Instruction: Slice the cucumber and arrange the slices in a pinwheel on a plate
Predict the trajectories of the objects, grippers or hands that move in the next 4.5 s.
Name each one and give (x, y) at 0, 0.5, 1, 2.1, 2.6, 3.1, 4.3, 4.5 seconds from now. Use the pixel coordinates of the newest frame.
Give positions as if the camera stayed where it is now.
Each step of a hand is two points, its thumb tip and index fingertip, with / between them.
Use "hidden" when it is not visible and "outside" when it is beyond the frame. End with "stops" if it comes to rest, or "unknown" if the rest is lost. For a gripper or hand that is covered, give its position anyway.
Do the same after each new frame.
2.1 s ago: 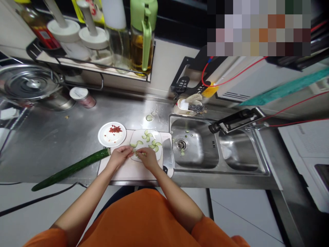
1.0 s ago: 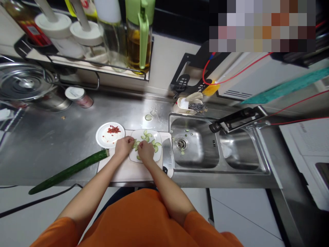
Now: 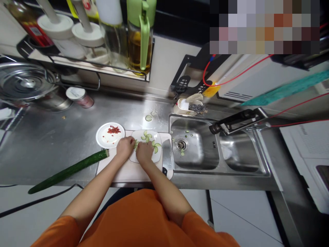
left hand: (134, 141)/(134, 142) (115, 136)/(115, 138) (112, 137)/(112, 137) (135, 145)/(135, 148) (135, 145)/(136, 146) (134, 146)/(136, 146) (129, 145)/(130, 142) (113, 141)/(112, 139)
right hand: (140, 146)/(138, 146) (141, 148)/(140, 151) (141, 152)/(140, 154) (140, 149)/(139, 147) (140, 148)/(137, 145) (140, 148)/(137, 145) (142, 149)/(139, 146) (143, 152)/(140, 149)

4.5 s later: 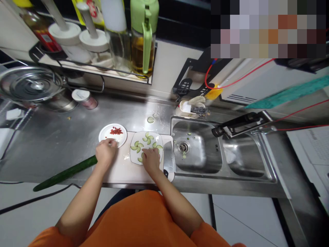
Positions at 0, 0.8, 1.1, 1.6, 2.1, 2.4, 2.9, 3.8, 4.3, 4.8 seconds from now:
small red chili piece: hidden hidden (112, 135) (147, 139) stops
left hand: (115, 142)/(114, 140) (110, 134)/(109, 133) (111, 136)/(111, 135) (145, 138)/(146, 138) (147, 138)/(148, 138) (147, 138)/(148, 138) (146, 138)/(147, 137) (109, 136)/(108, 135) (111, 134)/(111, 135) (112, 134)/(111, 134)
right hand: (144, 153)/(142, 150) (144, 155)/(142, 153) (147, 154)/(144, 152) (153, 146)/(151, 143) (151, 142)/(149, 138) (151, 142)/(148, 139) (151, 142)/(149, 139) (149, 149)/(146, 145) (148, 151)/(146, 147) (148, 152)/(146, 148)

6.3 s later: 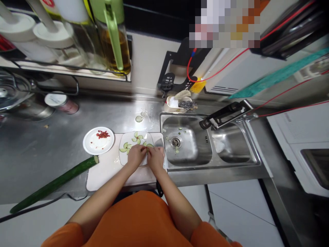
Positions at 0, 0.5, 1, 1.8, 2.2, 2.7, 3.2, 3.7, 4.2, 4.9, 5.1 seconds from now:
small red chili piece: hidden hidden hidden hidden (100, 138) (125, 150) (136, 159) stops
left hand: (145, 148)/(146, 149) (145, 148)/(145, 149) (144, 147)/(144, 149) (99, 141)/(98, 140) (100, 138)/(98, 139) (123, 151)/(125, 150) (134, 160)/(133, 162) (134, 160)/(133, 162) (134, 160)/(135, 160) (133, 160)/(134, 160) (131, 161)/(132, 161)
right hand: (149, 151)/(146, 147) (148, 150)/(146, 148) (150, 149)/(148, 146) (143, 154)/(141, 151) (144, 155)/(141, 152) (144, 156)/(141, 152) (139, 161)/(136, 159) stops

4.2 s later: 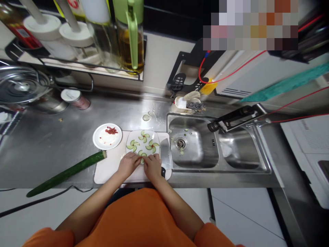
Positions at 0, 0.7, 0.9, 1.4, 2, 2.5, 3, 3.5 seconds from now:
white square plate with cucumber pinwheels: (143, 147) (143, 147) (143, 147) (143, 147) (140, 147) (140, 147) (137, 149) (136, 150)
small red chili piece: (133, 145) (133, 145) (133, 145) (133, 145) (129, 147) (129, 147) (126, 149) (124, 149)
small red chili piece: (144, 136) (144, 136) (144, 136) (144, 136) (141, 137) (141, 137) (138, 138) (137, 137)
small red chili piece: (142, 157) (141, 157) (141, 157) (141, 157) (138, 157) (138, 158) (135, 161) (134, 162)
left hand: (140, 158)/(140, 158) (139, 158)/(139, 158) (137, 159)/(138, 159) (128, 160)/(126, 157) (127, 160)/(125, 160) (128, 157)/(127, 154) (124, 162)/(121, 156) (122, 163)/(120, 156)
right hand: (144, 160)/(142, 158) (145, 159)/(143, 157) (146, 160)/(144, 157) (157, 161)/(158, 153) (155, 161)/(155, 153) (155, 159)/(154, 153) (153, 159)/(154, 155) (146, 159)/(149, 153)

